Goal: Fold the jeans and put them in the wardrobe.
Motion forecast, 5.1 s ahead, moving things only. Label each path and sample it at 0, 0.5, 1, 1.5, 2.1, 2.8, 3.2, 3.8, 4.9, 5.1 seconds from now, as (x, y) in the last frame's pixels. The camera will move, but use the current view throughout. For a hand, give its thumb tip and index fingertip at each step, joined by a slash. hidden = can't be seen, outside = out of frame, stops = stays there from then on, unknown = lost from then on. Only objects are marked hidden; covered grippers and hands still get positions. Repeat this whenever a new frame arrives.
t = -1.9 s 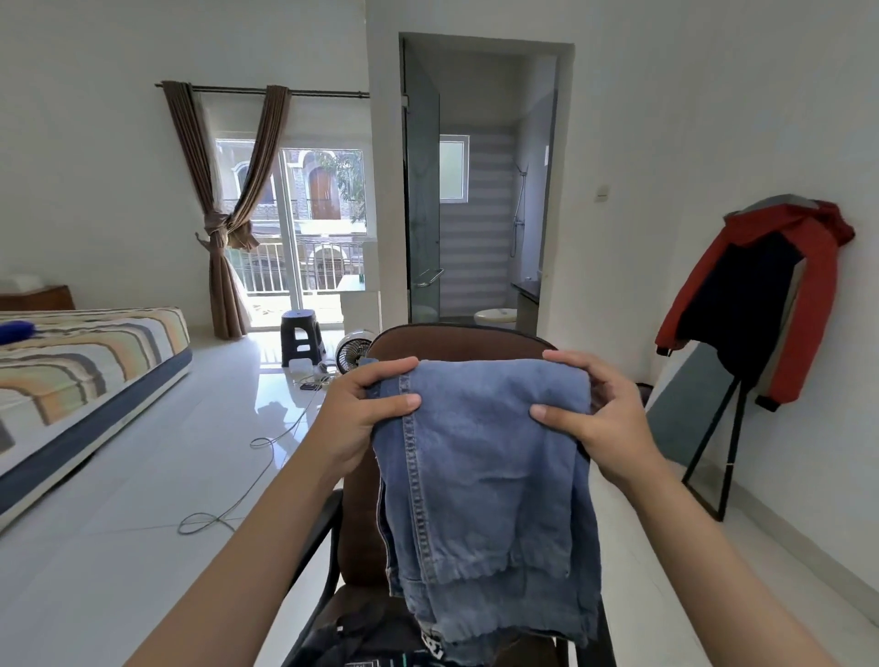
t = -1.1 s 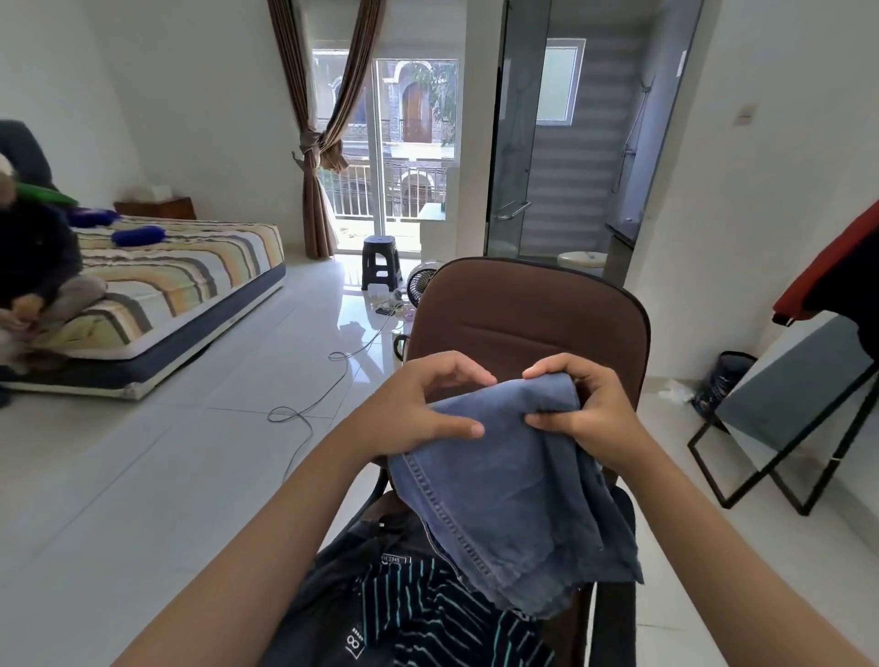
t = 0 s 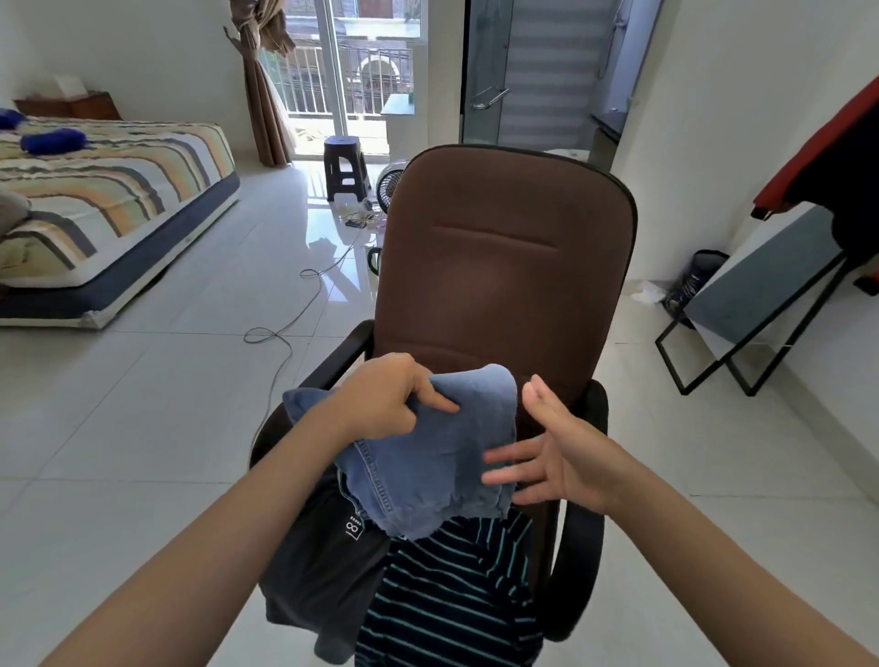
blue denim jeans: (429, 451) (438, 484) (448, 499) (461, 479) (477, 492) (431, 539) outside hidden hidden hidden
left hand: (397, 409)/(458, 408) (420, 463)/(476, 479) (434, 483)/(476, 485) (458, 487)/(469, 472) (432, 515)/(434, 488) (413, 602)/(376, 528) outside unknown
right hand: (519, 383)/(522, 378) (510, 412)/(488, 438) (499, 457)/(483, 418) (497, 446)/(493, 402) (507, 461)/(489, 414) (480, 494)/(459, 470) outside/(176, 639) unknown

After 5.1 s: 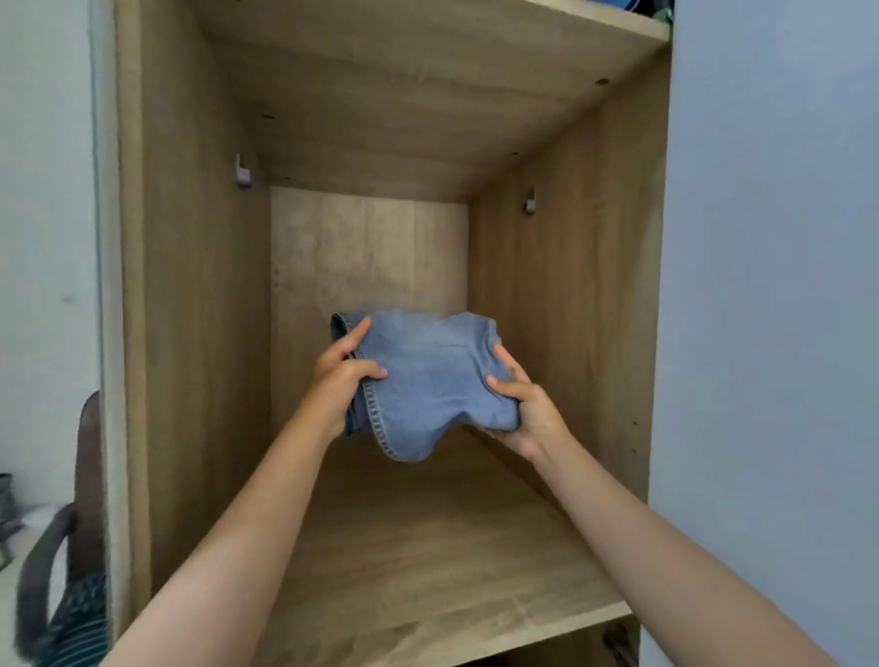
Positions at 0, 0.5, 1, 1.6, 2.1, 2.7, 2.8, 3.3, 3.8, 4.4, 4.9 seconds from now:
blue denim jeans: (423, 377) (440, 495) (436, 497) (392, 467) (389, 430) (391, 444) (390, 447) (391, 450) (389, 452) (392, 461) (392, 451)
left hand: (384, 372)/(369, 320) (408, 496)/(389, 450) (396, 469)/(381, 438) (350, 453)/(340, 426) (348, 394)/(337, 371) (345, 406)/(338, 387) (347, 411)/(339, 396) (365, 424)/(369, 424) (376, 448)/(361, 441) (368, 427)/(358, 419) (382, 451)/(363, 439)
right hand: (478, 386)/(485, 347) (479, 481)/(485, 467) (462, 462)/(465, 438) (417, 448)/(424, 423) (412, 390)/(423, 367) (419, 400)/(424, 394) (411, 406)/(415, 405) (397, 414)/(400, 406) (395, 438)/(409, 415) (396, 423)/(403, 428) (407, 445)/(417, 441)

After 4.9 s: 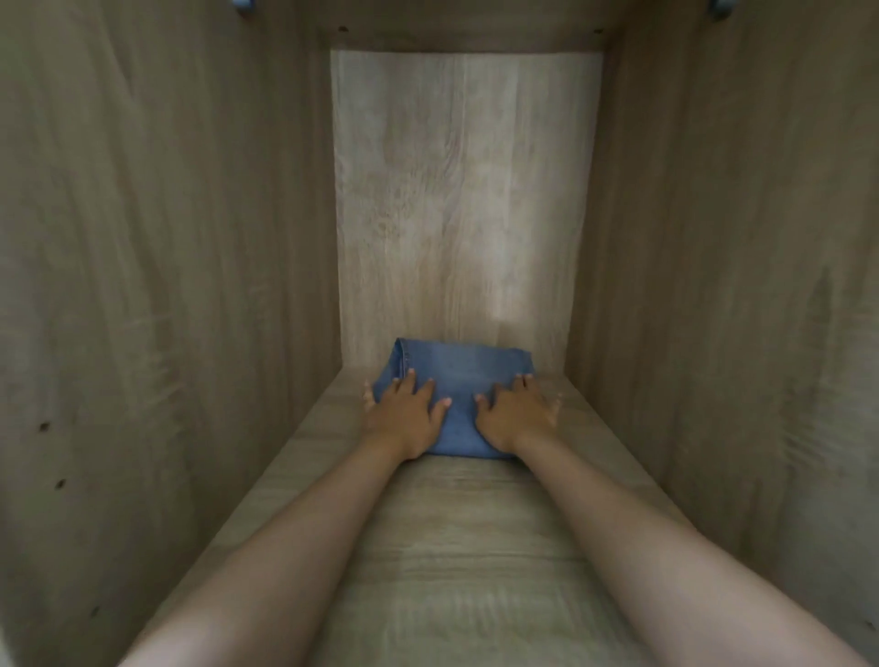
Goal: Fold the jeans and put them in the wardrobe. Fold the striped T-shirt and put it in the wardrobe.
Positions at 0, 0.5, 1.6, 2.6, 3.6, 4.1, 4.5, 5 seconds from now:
blue denim jeans: (460, 396) (449, 448) hidden hidden hidden hidden hidden hidden
left hand: (447, 395)/(429, 376) (346, 627)/(360, 552) unknown
right hand: (481, 391)/(498, 386) (391, 547)/(422, 486) unknown

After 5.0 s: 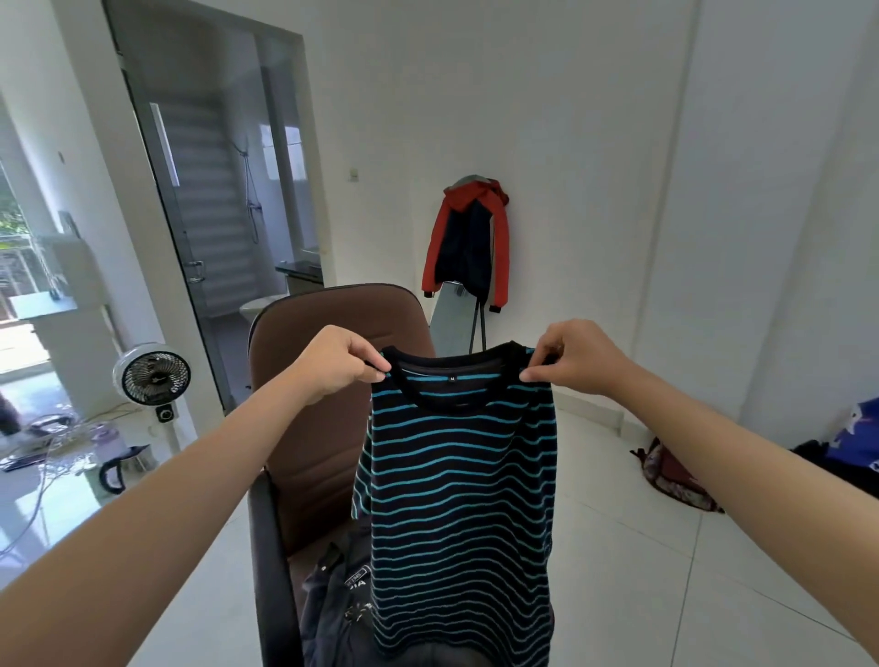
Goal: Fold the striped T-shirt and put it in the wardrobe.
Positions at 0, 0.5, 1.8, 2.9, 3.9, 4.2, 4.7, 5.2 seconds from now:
black and teal striped T-shirt: (460, 506) (458, 469) (461, 477) (454, 471) (441, 445) (426, 441) (382, 445) (371, 452)
left hand: (381, 376)/(389, 369) (378, 335)/(374, 327) (382, 335)/(376, 325) (364, 337)/(374, 332) (362, 291)/(350, 276) (350, 298)/(337, 283) (308, 325)/(311, 305) (309, 303)/(315, 291)
right hand: (521, 376)/(530, 373) (519, 329)/(532, 319) (545, 361)/(548, 359) (537, 334)/(531, 326) (518, 284)/(533, 269) (490, 281)/(511, 267) (458, 297)/(477, 279) (447, 304)/(443, 291)

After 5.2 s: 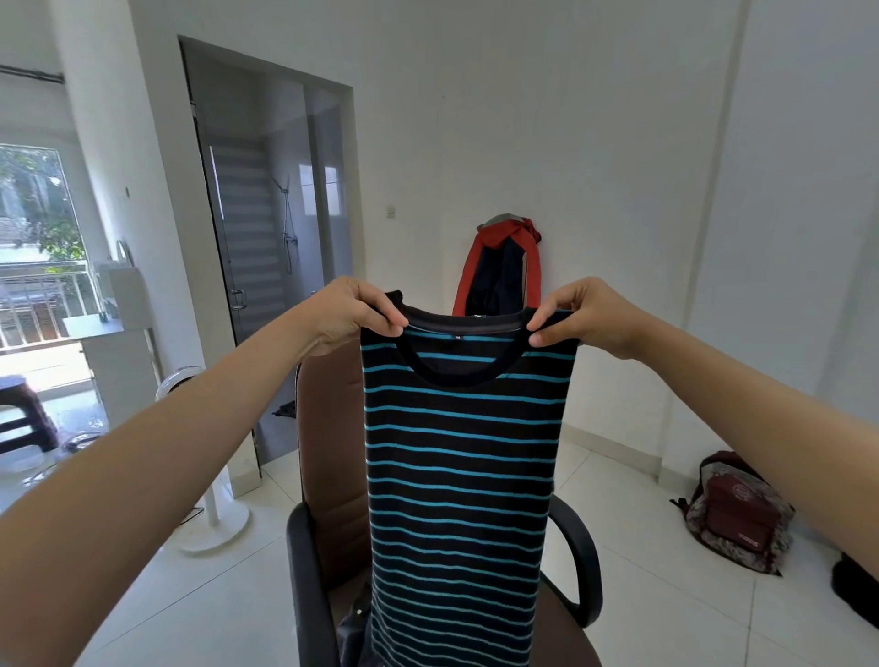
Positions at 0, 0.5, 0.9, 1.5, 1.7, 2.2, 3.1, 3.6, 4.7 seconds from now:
black and teal striped T-shirt: (460, 492) (467, 495) (460, 493) (455, 443) (449, 414) (471, 439) outside outside outside
left hand: (396, 336)/(407, 326) (408, 326)/(412, 310) (408, 337)/(415, 319) (405, 354)/(405, 345) (404, 347)/(404, 338) (430, 408)/(427, 398) outside (443, 634)/(439, 621) (424, 665)/(408, 638)
right hand: (532, 342)/(529, 329) (536, 333)/(541, 320) (519, 338)/(525, 320) (468, 347)/(464, 334) (463, 337)/(459, 327) (489, 398)/(491, 383) outside (495, 614)/(492, 598) (497, 623)/(502, 602)

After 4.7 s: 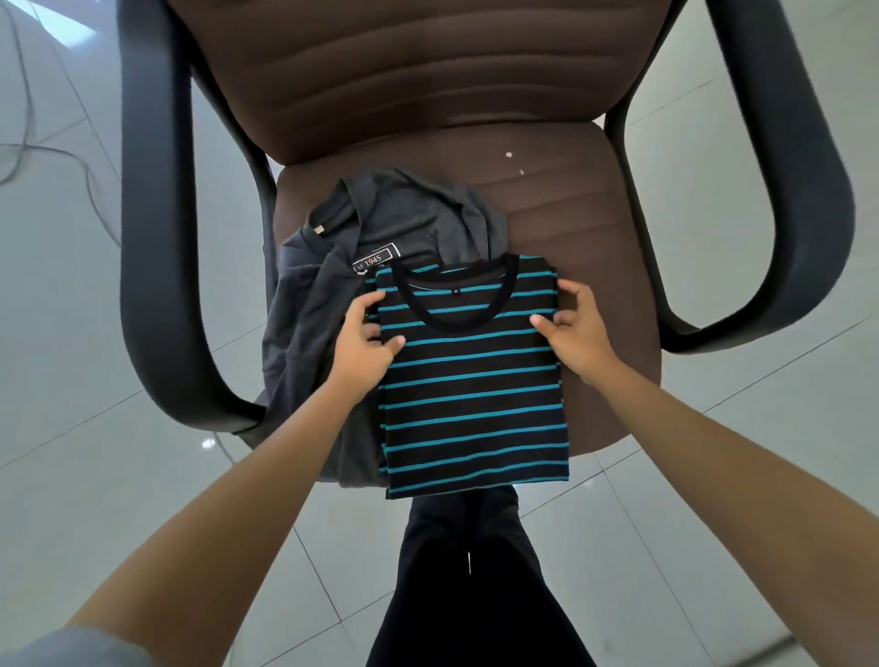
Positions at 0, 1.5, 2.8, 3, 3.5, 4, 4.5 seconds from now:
black and teal striped T-shirt: (470, 378) (468, 376) (470, 383) (469, 381) (469, 383) (491, 411) outside
left hand: (402, 340)/(387, 298) (406, 429)/(402, 406) (415, 412)/(399, 382) (414, 350)/(401, 332) (410, 321)/(407, 300) (411, 378)/(411, 329) unknown
right hand: (534, 317)/(557, 285) (547, 406)/(544, 389) (534, 403)/(542, 367) (525, 345)/(535, 311) (508, 305)/(513, 279) (567, 357)/(570, 323) unknown

